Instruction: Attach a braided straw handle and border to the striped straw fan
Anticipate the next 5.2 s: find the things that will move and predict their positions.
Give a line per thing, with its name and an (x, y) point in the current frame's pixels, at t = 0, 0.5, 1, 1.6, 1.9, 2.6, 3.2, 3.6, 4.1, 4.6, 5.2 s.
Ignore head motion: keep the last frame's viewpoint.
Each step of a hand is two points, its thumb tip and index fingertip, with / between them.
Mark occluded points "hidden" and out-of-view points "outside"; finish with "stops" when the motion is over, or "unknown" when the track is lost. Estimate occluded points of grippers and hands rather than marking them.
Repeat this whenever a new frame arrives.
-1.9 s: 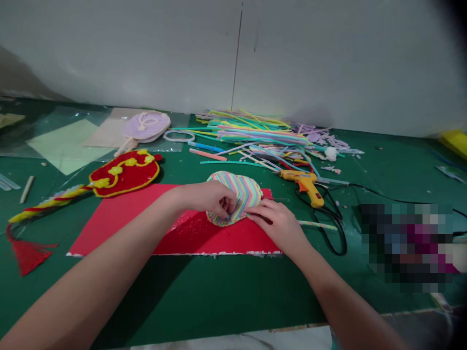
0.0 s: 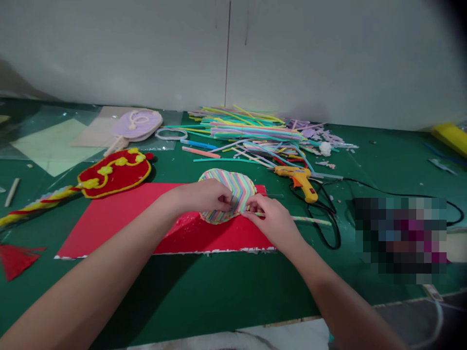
left hand: (226, 208)/(222, 212) (223, 208)/(224, 212) (225, 207)/(226, 213) (227, 205)/(228, 213) (232, 205)/(231, 211) (234, 203)/(230, 211) (232, 205)/(230, 211) (233, 207)/(231, 211) (231, 207)/(228, 213) (228, 207)/(226, 213) (228, 210)/(224, 205)

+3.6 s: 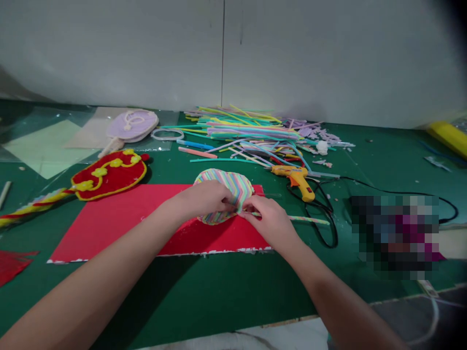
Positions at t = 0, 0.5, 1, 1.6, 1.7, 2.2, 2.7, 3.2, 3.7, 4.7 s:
left hand: (230, 208)/(228, 212) (228, 207)/(225, 214) (225, 207)/(223, 214) (225, 211)/(221, 206) (225, 210)/(221, 206) (226, 210)/(222, 206) (221, 211)/(223, 207) (219, 210)/(223, 210) (215, 214)/(221, 211) (209, 215)/(215, 212)

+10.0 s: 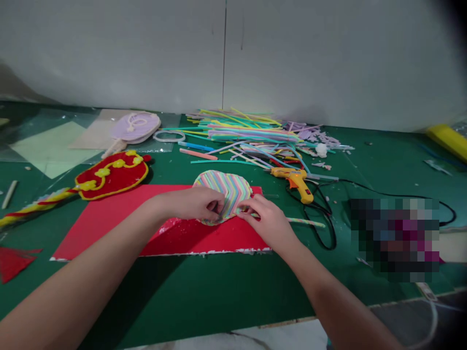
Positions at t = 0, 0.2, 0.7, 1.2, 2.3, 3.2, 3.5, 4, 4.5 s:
left hand: (216, 218)/(215, 217) (220, 219)/(215, 216) (221, 215)/(215, 215) (218, 210)/(216, 214) (228, 214)/(227, 216) (167, 164)/(170, 171) (181, 184)/(186, 183) (193, 190)/(198, 180) (196, 221)/(200, 217)

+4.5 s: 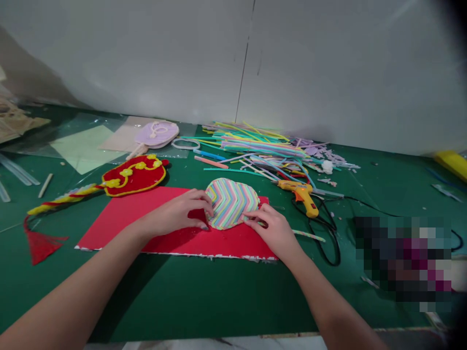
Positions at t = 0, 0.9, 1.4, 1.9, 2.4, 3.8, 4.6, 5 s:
left hand: (208, 224)/(211, 220) (210, 218)/(211, 219) (202, 210)/(200, 215) (207, 222)/(205, 223) (206, 220)/(203, 223) (184, 191)/(182, 197) (193, 209)/(192, 178) (196, 195)/(198, 192)

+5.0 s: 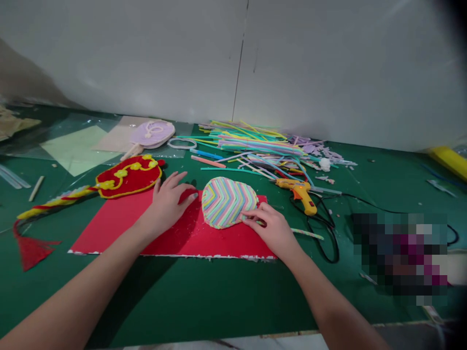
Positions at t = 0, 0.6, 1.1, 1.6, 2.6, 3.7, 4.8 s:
left hand: (194, 195)/(195, 192) (212, 200)/(207, 187) (208, 196)/(210, 185) (207, 214)/(214, 188) (198, 198)/(198, 199) (206, 206)/(203, 206) (191, 201)/(189, 202)

